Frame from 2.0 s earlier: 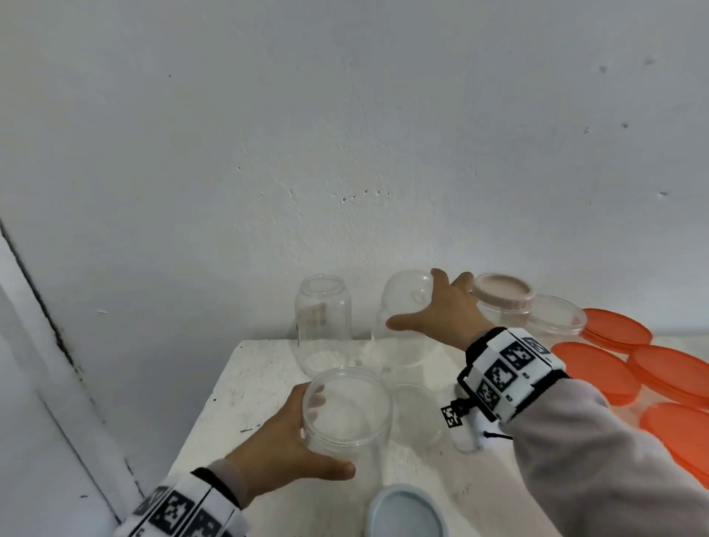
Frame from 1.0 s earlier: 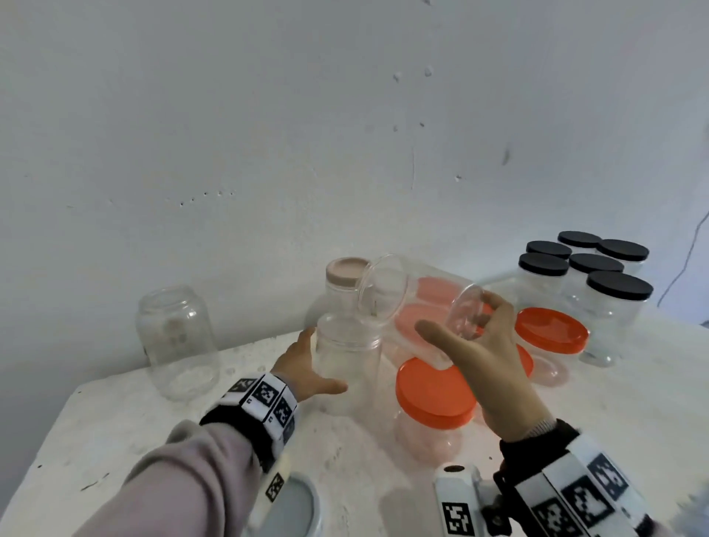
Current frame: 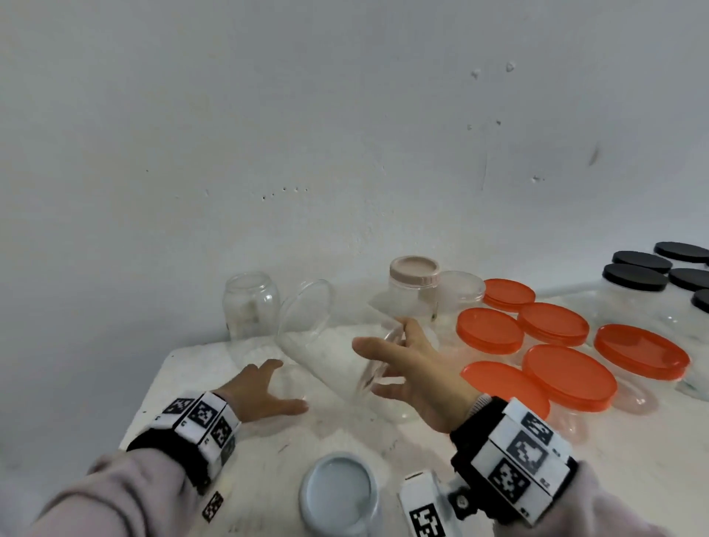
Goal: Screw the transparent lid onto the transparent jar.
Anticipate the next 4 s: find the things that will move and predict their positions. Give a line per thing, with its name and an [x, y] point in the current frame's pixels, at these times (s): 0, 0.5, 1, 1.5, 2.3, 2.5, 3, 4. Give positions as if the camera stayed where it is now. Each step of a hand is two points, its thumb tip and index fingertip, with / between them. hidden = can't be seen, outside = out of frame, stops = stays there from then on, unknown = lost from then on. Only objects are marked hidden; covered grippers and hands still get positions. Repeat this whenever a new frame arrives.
short transparent jar: [338, 341] [285, 378] [291, 392] [301, 414] [300, 408] [296, 411] [291, 415] [292, 416]
transparent lid: [277, 390] [182, 389] [225, 367] [292, 356] [298, 374] [293, 377] stops
left hand: [309, 403]/[280, 360] [207, 365]/[184, 363] [241, 352]/[217, 334] [321, 374]/[291, 334] [303, 416]/[259, 343] [310, 432]/[287, 357] [309, 431]/[280, 363] [308, 429]/[280, 361]
right hand: [355, 348]/[371, 328] [292, 382]/[308, 379] [303, 431]/[319, 367] [307, 434]/[315, 361] [317, 422]/[318, 329] [293, 415]/[281, 336] [285, 420]/[270, 348] [293, 422]/[266, 351]

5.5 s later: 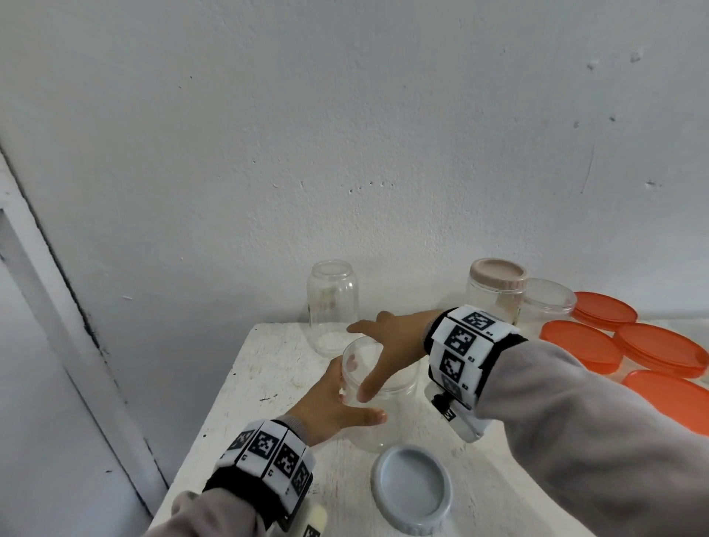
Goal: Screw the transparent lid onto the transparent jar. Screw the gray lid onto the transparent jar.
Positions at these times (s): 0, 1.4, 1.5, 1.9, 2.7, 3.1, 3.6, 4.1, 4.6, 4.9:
short transparent jar: [377, 396] [379, 401] [379, 401] [377, 399] [378, 399] [374, 394] [402, 359] hidden hidden hidden
transparent lid: [378, 363] [379, 367] [378, 368] [379, 364] [379, 365] [376, 362] [404, 326] hidden hidden hidden
gray lid: [412, 488] [412, 488] [412, 488] [412, 488] [423, 492] [401, 502] [327, 424] [294, 374] [276, 363] [276, 351]
left hand: [386, 415]/[360, 347] [388, 419]/[361, 348] [391, 421]/[362, 348] [391, 419]/[363, 361] [430, 524]/[415, 441] [402, 508]/[404, 443] [350, 452]/[331, 376] [316, 391]/[294, 343] [298, 377]/[276, 333] [294, 363]/[275, 322]
right hand: [354, 400]/[345, 332] [357, 397]/[350, 337] [355, 395]/[352, 337] [349, 387]/[356, 335] [352, 389]/[359, 335] [355, 392]/[361, 333] [376, 333]/[408, 312] [327, 299]/[346, 270] [317, 313]/[333, 266] [333, 335]/[334, 280]

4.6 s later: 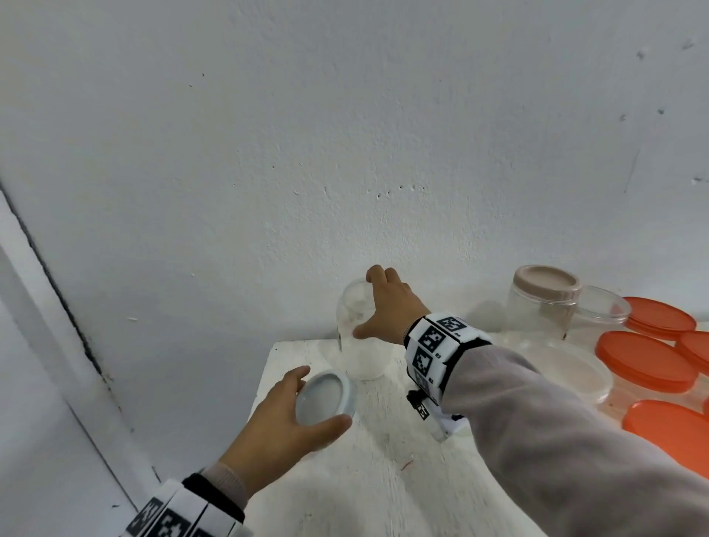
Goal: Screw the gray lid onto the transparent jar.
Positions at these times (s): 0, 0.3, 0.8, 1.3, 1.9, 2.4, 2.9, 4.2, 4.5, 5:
gray lid: [325, 401] [325, 388] [299, 340] [321, 323] [392, 342] [462, 372] [470, 384] [457, 391] stops
tall transparent jar with label: [363, 329] [370, 338] [359, 369] [380, 393] [414, 422] [441, 444] [444, 447] [445, 451] stops
left hand: [352, 418]/[313, 360] [350, 404]/[311, 349] [324, 348]/[277, 308] [344, 333]/[294, 288] [423, 365]/[363, 296] [495, 410]/[439, 312] [504, 424]/[447, 321] [479, 474]/[434, 378] stops
right hand: [355, 334]/[368, 281] [377, 360]/[372, 296] [375, 403]/[390, 322] [408, 462]/[407, 392] [439, 509]/[441, 404] [453, 494]/[446, 381] [454, 493]/[447, 383] [462, 432]/[406, 351] [429, 431]/[418, 351] [427, 421]/[423, 357]

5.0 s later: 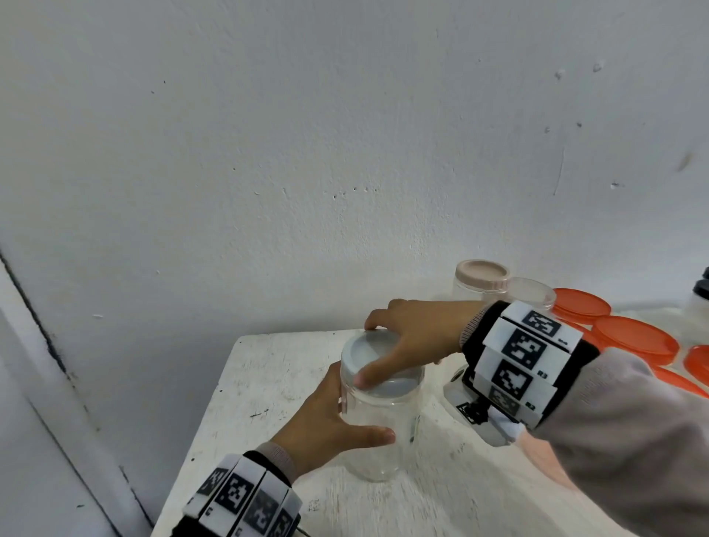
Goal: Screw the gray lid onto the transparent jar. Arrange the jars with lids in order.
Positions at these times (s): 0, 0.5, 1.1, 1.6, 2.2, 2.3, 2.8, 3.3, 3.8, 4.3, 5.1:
gray lid: [381, 362] [381, 361] [380, 362] [382, 362] [379, 363] [380, 363] [378, 363] [382, 363] [326, 317] [294, 271] [289, 270]
tall transparent jar with label: [379, 421] [379, 420] [379, 420] [379, 421] [377, 422] [378, 421] [376, 421] [382, 421] [329, 365] [295, 312] [292, 310]
clear jar with pink lid: [481, 286] [481, 286] [481, 286] [481, 286] [481, 286] [481, 286] [481, 286] [483, 295] [476, 295] [414, 289] [331, 296]
left hand: [398, 430]/[371, 358] [399, 433]/[370, 358] [398, 432]/[368, 357] [399, 432]/[369, 357] [400, 431]/[368, 356] [399, 431]/[369, 357] [404, 429]/[370, 355] [396, 400]/[358, 318] [344, 336]/[312, 282] [314, 284]/[279, 266] [306, 277]/[264, 259]
right hand: [350, 385]/[360, 337] [347, 385]/[357, 330] [359, 395]/[347, 327] [365, 394]/[346, 325] [374, 397]/[344, 331] [366, 391]/[346, 330] [357, 382]/[353, 330] [450, 274]/[467, 250] [456, 273]/[468, 264] [406, 283]/[398, 251] [344, 284]/[313, 256]

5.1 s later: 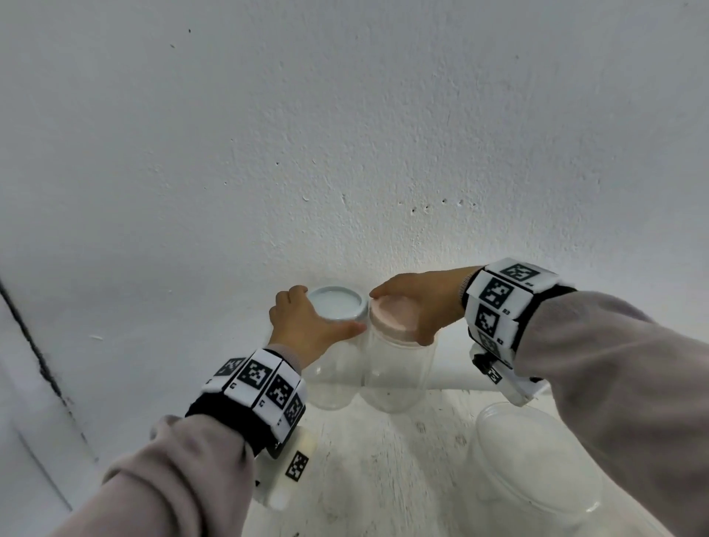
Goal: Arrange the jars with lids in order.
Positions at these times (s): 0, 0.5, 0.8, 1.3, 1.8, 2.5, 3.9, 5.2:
wide clear jar with clear lid: outside outside outside outside outside [582, 397] [548, 372] [619, 369]
short transparent jar: [530, 485] [530, 485] [530, 485] [530, 485] [525, 496] [490, 394] [480, 370] [522, 374]
transparent lid: [538, 458] [538, 458] [538, 458] [538, 458] [538, 461] [499, 365] [480, 343] [510, 347]
left hand: [363, 323]/[305, 287] [356, 325]/[313, 297] [360, 325]/[309, 299] [355, 325]/[330, 276] [555, 522]/[510, 395] [532, 397]/[476, 322] [499, 362]/[465, 314] outside
right hand: [419, 342]/[374, 291] [390, 334]/[375, 291] [394, 336]/[379, 289] [501, 368]/[480, 308] outside/[597, 439] [588, 412]/[548, 340] [535, 367]/[532, 317] outside

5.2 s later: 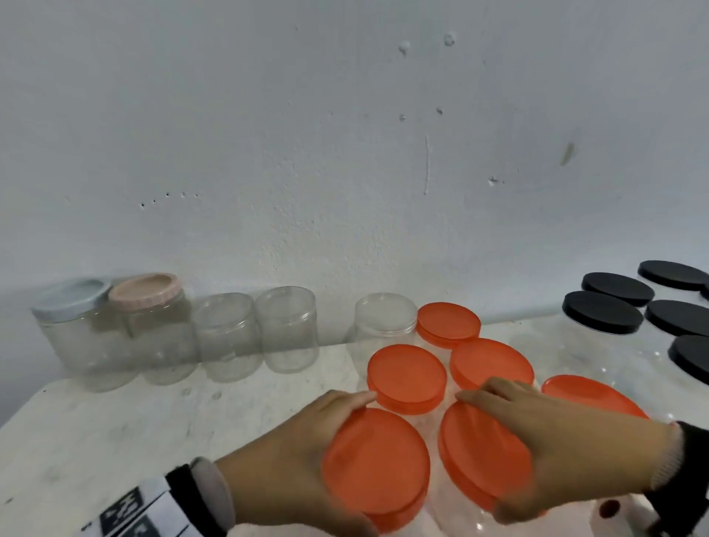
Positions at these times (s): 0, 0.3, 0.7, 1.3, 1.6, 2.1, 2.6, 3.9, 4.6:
clear jar with clear lid: [383, 329] [383, 329] [383, 329] [383, 329] [383, 301] [367, 304] [272, 252] [241, 268] [240, 267]
clear jar with orange lid: [374, 485] [392, 375] [410, 344] [412, 348] [410, 349] [411, 349] [414, 351] [370, 299] [355, 290]
clear jar with orange lid: [487, 474] [509, 352] [471, 290] [459, 288] [463, 292] stops
clear jar with orange lid: [405, 392] [405, 392] [405, 392] [405, 392] [405, 392] [405, 392] [401, 403] [366, 347] [351, 332]
left hand: [379, 518]/[393, 386] [417, 399]/[396, 294] [442, 349]/[405, 275] [381, 293]/[373, 281] [385, 305]/[382, 295] [381, 311]/[362, 277] [287, 240]/[255, 205] [253, 265]/[200, 238] [255, 266]/[201, 238]
right hand: [485, 522]/[440, 381] [523, 381]/[477, 276] [451, 293]/[463, 249] [422, 284]/[432, 258] [409, 356]/[406, 292] [403, 360]/[427, 280] [396, 410]/[435, 338] [345, 344]/[388, 308] [333, 328]/[382, 296]

